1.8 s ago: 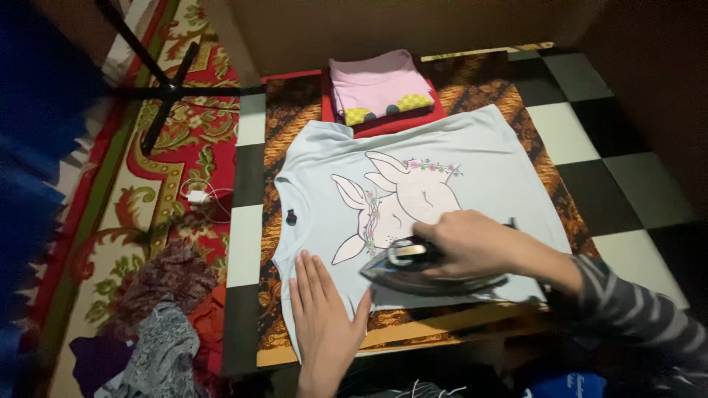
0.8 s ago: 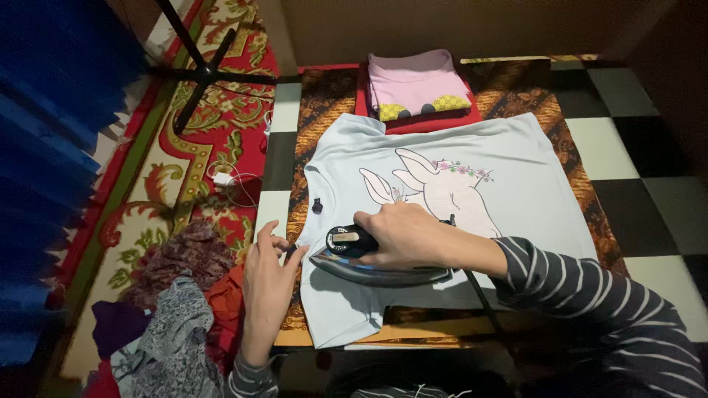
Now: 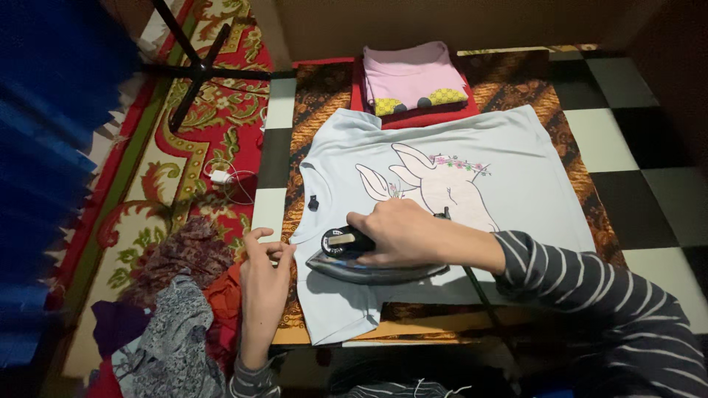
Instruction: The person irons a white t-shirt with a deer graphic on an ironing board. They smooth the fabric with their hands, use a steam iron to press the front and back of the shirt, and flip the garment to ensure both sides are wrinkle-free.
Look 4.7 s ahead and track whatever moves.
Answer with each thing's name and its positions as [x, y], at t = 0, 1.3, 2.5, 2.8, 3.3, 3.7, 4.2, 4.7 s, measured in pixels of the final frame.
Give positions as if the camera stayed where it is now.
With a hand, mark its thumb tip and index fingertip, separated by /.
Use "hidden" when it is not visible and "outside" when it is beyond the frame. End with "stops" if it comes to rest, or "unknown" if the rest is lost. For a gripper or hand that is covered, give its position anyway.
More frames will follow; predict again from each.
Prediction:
black and blue clothes iron: [372, 258] [387, 214] [567, 205] [653, 128] outside stops
white t-shirt with deer graphic: [438, 203] [438, 203] [438, 203] [438, 203] [438, 203] [438, 203] [443, 215] [429, 259]
left hand: [290, 246]/[269, 232] [371, 271]/[324, 235] [368, 272]/[318, 236] [365, 275]/[317, 237] [307, 281]/[262, 261] [297, 287]/[255, 265] [298, 267]/[269, 243] [243, 285]/[211, 256]
right hand: [360, 261]/[367, 228] [368, 200]/[386, 172] [550, 178]/[575, 179] [654, 128]/[665, 127] [676, 207]/outside [595, 306]/[612, 319] [586, 308]/[605, 320] [637, 380]/[638, 361]

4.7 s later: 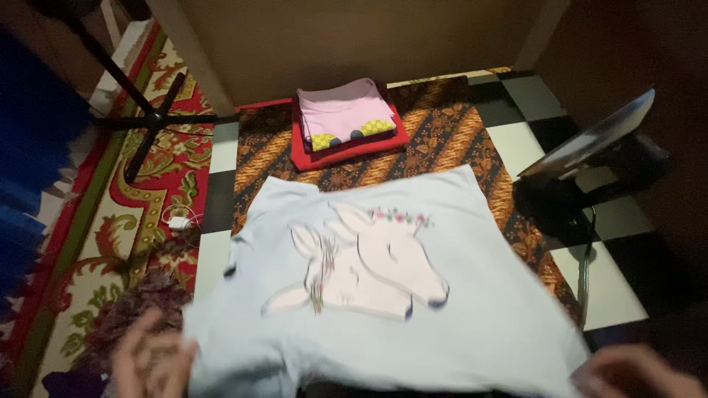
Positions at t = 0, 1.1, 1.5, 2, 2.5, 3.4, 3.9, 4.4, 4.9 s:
left hand: [193, 328]/[157, 302] [277, 174]/[261, 154] [322, 198]/[328, 170] [315, 190]/[328, 168] [351, 227]/[340, 186] [399, 292]/[407, 242] [336, 199]/[332, 171] [328, 193]/[320, 171] [327, 195]/[321, 173]
right hand: [592, 367]/[591, 348] [454, 177]/[472, 168] [461, 168]/[481, 171] [459, 166]/[483, 160] [426, 221]/[432, 182] [419, 209]/[406, 177] [471, 166]/[472, 162] [470, 162]/[483, 167] [552, 189]/[577, 171]

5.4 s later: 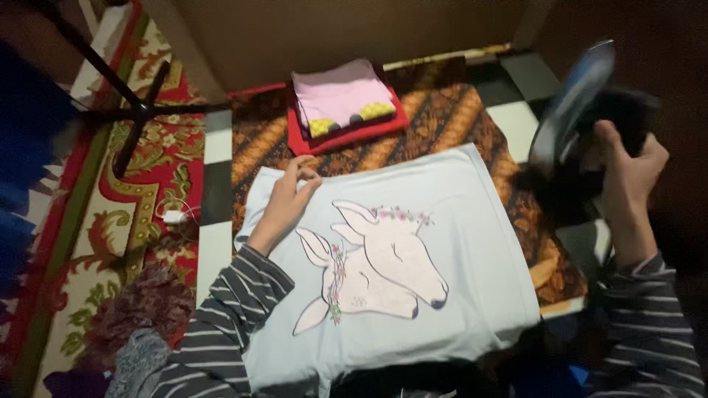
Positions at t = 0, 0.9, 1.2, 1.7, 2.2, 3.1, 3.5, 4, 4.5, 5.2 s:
black and blue clothes iron: [589, 122] [449, 188] [466, 175] [441, 190] [368, 198] [358, 204] [449, 182] [474, 186] [442, 202] [357, 216]
left hand: [319, 184]/[312, 162] [314, 180]/[299, 154] [315, 182]/[305, 156] [316, 183]/[306, 158] [285, 164]/[258, 141] [296, 180]/[296, 154] [303, 186]/[295, 160] [304, 185]/[296, 161] [283, 170]/[252, 149] [268, 171]/[255, 155]
right hand: [596, 143]/[604, 154] [424, 183]/[452, 158] [442, 168]/[482, 160] [424, 198]/[436, 162] [349, 206]/[375, 177] [331, 208]/[358, 174] [424, 169]/[453, 153] [464, 187]/[485, 162] [437, 208]/[455, 183] [342, 221]/[362, 188]

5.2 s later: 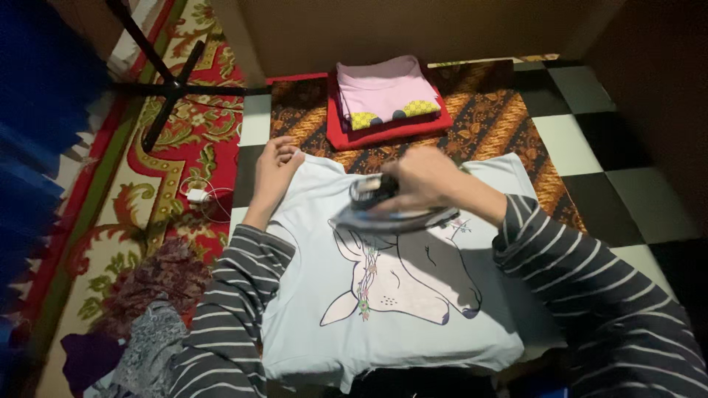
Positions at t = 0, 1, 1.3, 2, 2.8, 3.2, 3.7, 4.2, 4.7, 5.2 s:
black and blue clothes iron: [394, 210] [356, 218] [428, 242] [508, 211] [517, 187] [495, 216] [454, 220] [372, 200] [360, 214] [347, 199]
left hand: [302, 156]/[291, 139] [298, 156]/[287, 139] [297, 157]/[288, 140] [389, 215]/[394, 180] [386, 215]/[387, 176] [386, 215]/[388, 176] [322, 156]/[310, 133] [291, 153]/[276, 132] [287, 147]/[273, 128] [294, 232]/[257, 201]
right hand: [377, 214]/[399, 183] [337, 221]/[360, 193] [423, 247]/[443, 225] [500, 174]/[537, 169] [510, 151]/[543, 155] [482, 194]/[513, 181] [442, 226]/[449, 193] [346, 195]/[367, 166] [344, 219]/[350, 182] [330, 192]/[345, 162]

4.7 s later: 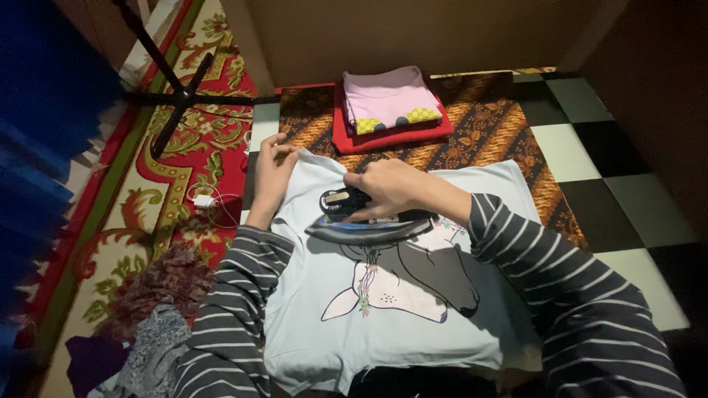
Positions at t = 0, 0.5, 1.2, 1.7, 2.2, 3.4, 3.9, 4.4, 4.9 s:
black and blue clothes iron: [367, 219] [355, 204] [329, 196] [371, 189] [413, 234] [471, 243] [491, 208] [526, 203] [526, 195]
left hand: [296, 154]/[283, 135] [301, 236]/[266, 205] [303, 234]/[269, 203] [304, 234]/[268, 204] [292, 230]/[263, 202] [381, 225]/[366, 185] stops
right hand: [351, 223]/[358, 187] [338, 197]/[352, 168] [305, 186]/[318, 155] [352, 168]/[369, 145] [392, 232]/[406, 205] [459, 222]/[484, 199] [481, 174]/[500, 148] [523, 171]/[549, 152] [515, 167]/[537, 143]

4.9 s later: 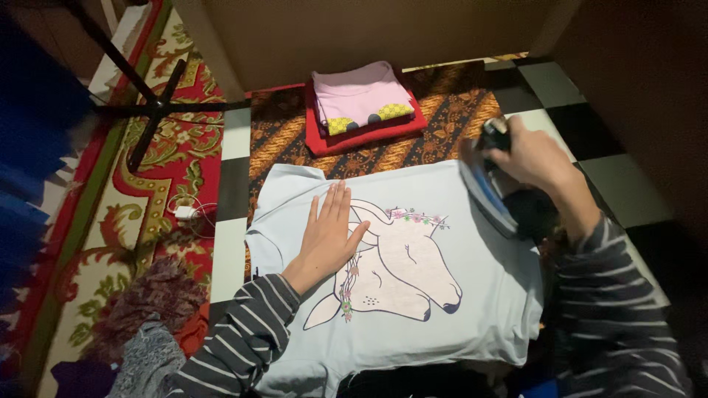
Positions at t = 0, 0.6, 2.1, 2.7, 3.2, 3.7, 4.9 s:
black and blue clothes iron: [504, 182] [490, 184] [422, 194] [423, 196] [448, 183] [485, 178] [474, 180]
right hand: [491, 154]/[512, 129] [469, 165]/[485, 140] [401, 190]/[409, 154] [400, 193]/[408, 163] [428, 162]/[445, 143] [461, 158]/[487, 138] [452, 155]/[476, 140]

